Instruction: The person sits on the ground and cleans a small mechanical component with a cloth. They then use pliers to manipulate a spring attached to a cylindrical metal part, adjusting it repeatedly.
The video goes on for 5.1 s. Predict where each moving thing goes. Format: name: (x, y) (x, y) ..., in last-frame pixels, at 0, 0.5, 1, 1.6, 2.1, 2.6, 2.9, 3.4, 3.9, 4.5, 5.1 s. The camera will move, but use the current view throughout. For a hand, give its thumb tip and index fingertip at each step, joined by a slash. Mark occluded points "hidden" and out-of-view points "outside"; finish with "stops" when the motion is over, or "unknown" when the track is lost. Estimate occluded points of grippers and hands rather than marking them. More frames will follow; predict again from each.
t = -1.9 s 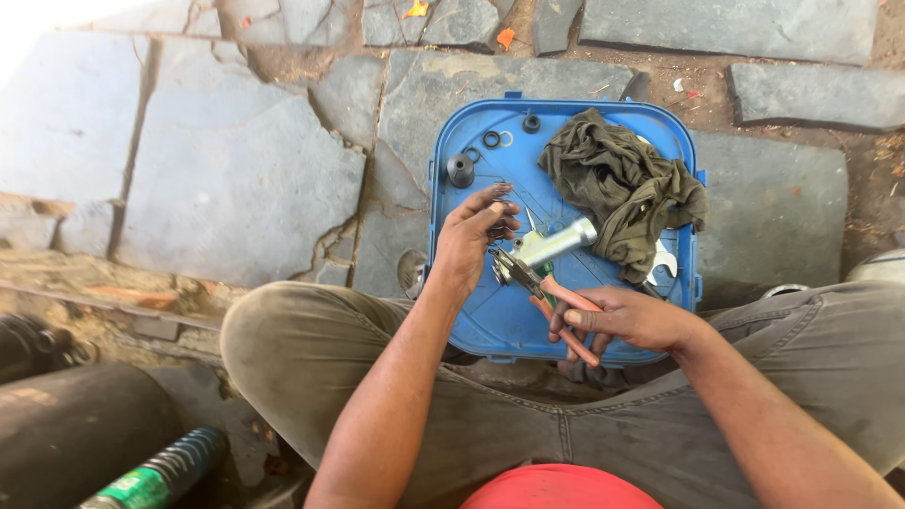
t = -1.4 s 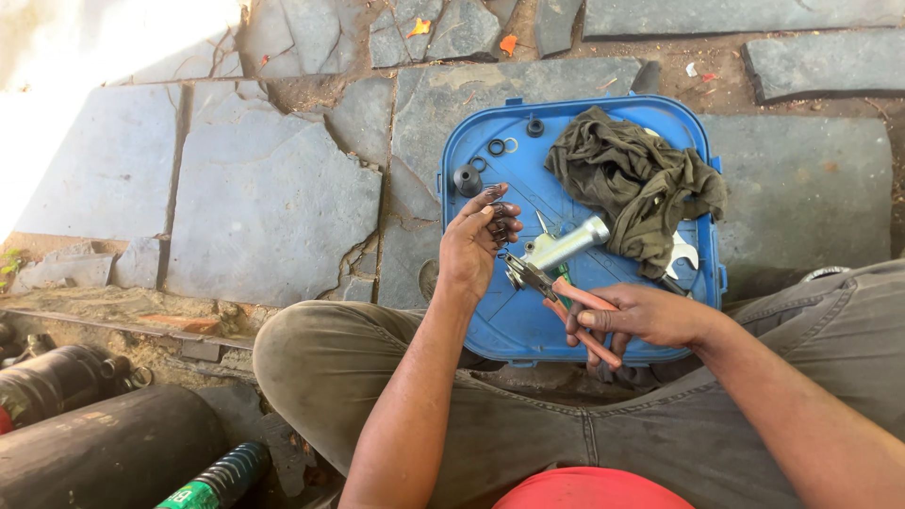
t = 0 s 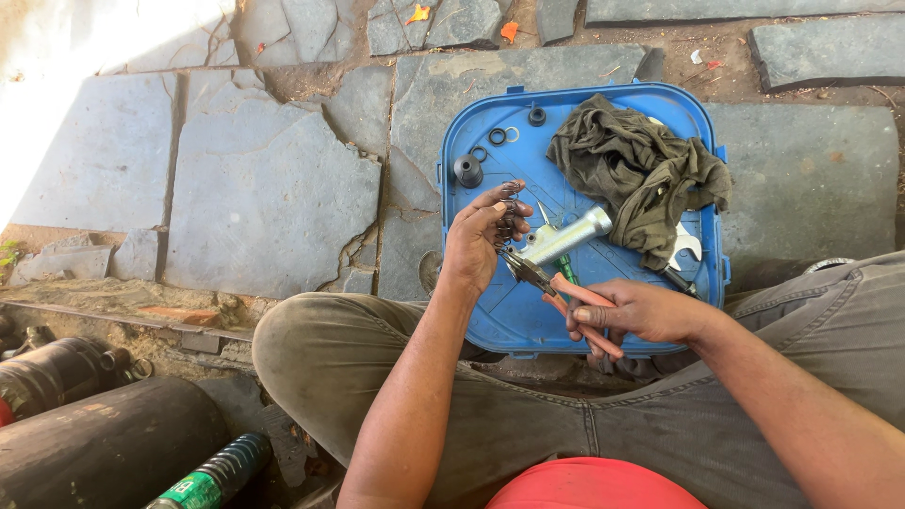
left hand: (498, 206)/(518, 186) (493, 192)/(509, 181) (484, 192)/(507, 178) (488, 190)/(516, 181) (489, 190)/(516, 181) (481, 188)/(503, 177) (481, 191)/(508, 182) (504, 199)/(530, 194) (507, 198)/(520, 181) (497, 192)/(524, 182) (512, 201)/(519, 179)

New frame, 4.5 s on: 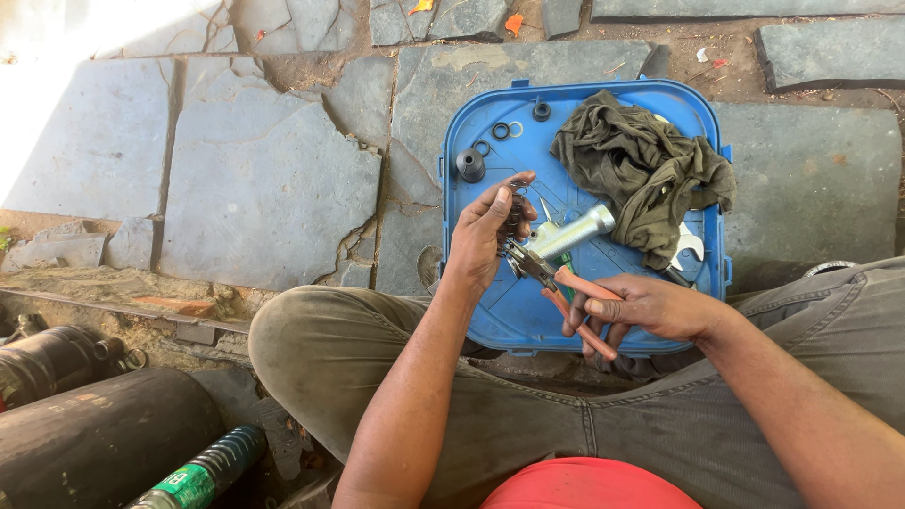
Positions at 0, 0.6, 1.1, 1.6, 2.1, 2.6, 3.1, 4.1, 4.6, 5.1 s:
left hand: (504, 187)/(531, 177) (518, 196)/(526, 174) (513, 192)/(526, 175) (513, 193)/(532, 178) (504, 189)/(526, 187) (511, 189)/(532, 195) (513, 191)/(535, 185) (509, 190)/(525, 188) (506, 190)/(537, 202) (503, 187)/(538, 191)
right hand: (595, 308)/(575, 323) (593, 296)/(574, 319) (592, 299)/(573, 321) (585, 296)/(565, 309) (588, 294)/(565, 307) (585, 301)/(566, 313) (585, 302)/(568, 314) (588, 296)/(566, 309) (587, 303)/(575, 323) (587, 303)/(574, 318)

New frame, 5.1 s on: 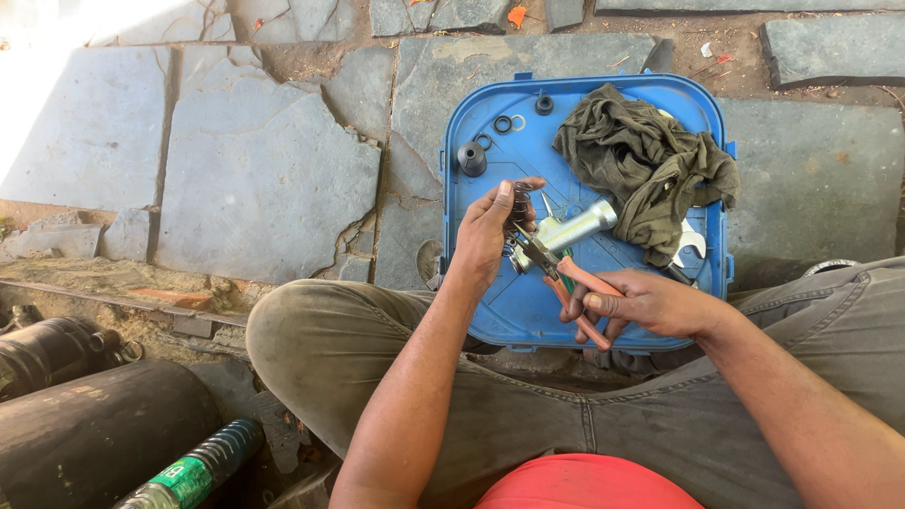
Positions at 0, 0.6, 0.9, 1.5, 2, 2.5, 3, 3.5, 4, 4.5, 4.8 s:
left hand: (504, 181)/(540, 185) (508, 184)/(524, 192) (499, 180)/(523, 189) (502, 179)/(531, 187) (512, 186)/(523, 185) (501, 182)/(525, 186) (504, 181)/(528, 185) (499, 179)/(528, 179) (510, 184)/(531, 169) (509, 183)/(524, 183) (505, 180)/(525, 179)
right hand: (589, 299)/(575, 314) (586, 296)/(565, 309) (590, 295)/(570, 309) (585, 292)/(569, 309) (584, 292)/(567, 305) (584, 291)/(565, 302) (587, 289)/(566, 300) (583, 284)/(571, 302) (583, 290)/(570, 304) (584, 288)/(565, 299) (584, 290)/(574, 304)

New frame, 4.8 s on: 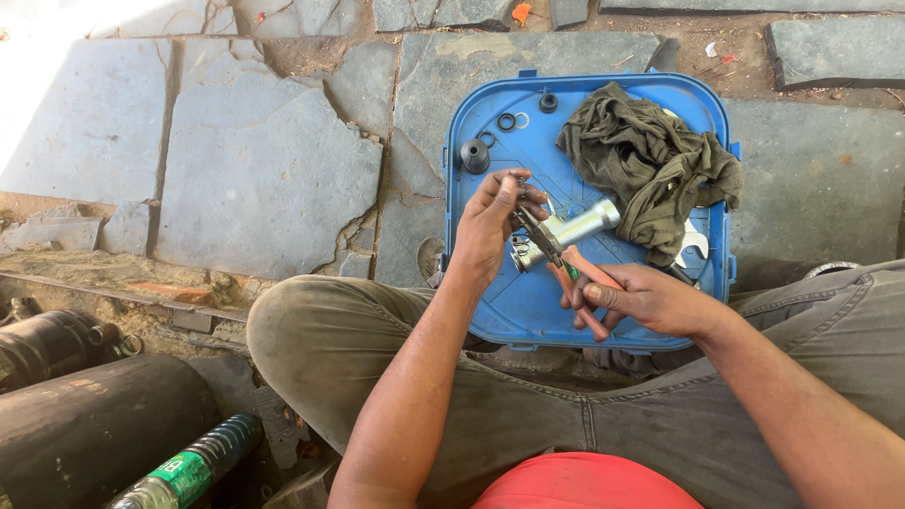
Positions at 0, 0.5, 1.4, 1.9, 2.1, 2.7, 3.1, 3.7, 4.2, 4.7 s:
right hand: (585, 289)/(575, 303) (582, 289)/(570, 301) (580, 292)/(566, 298) (588, 287)/(576, 303) (588, 287)/(573, 301) (583, 289)/(569, 300) (583, 289)/(568, 297) (584, 289)/(567, 299) (583, 287)/(570, 297) (577, 289)/(559, 282)

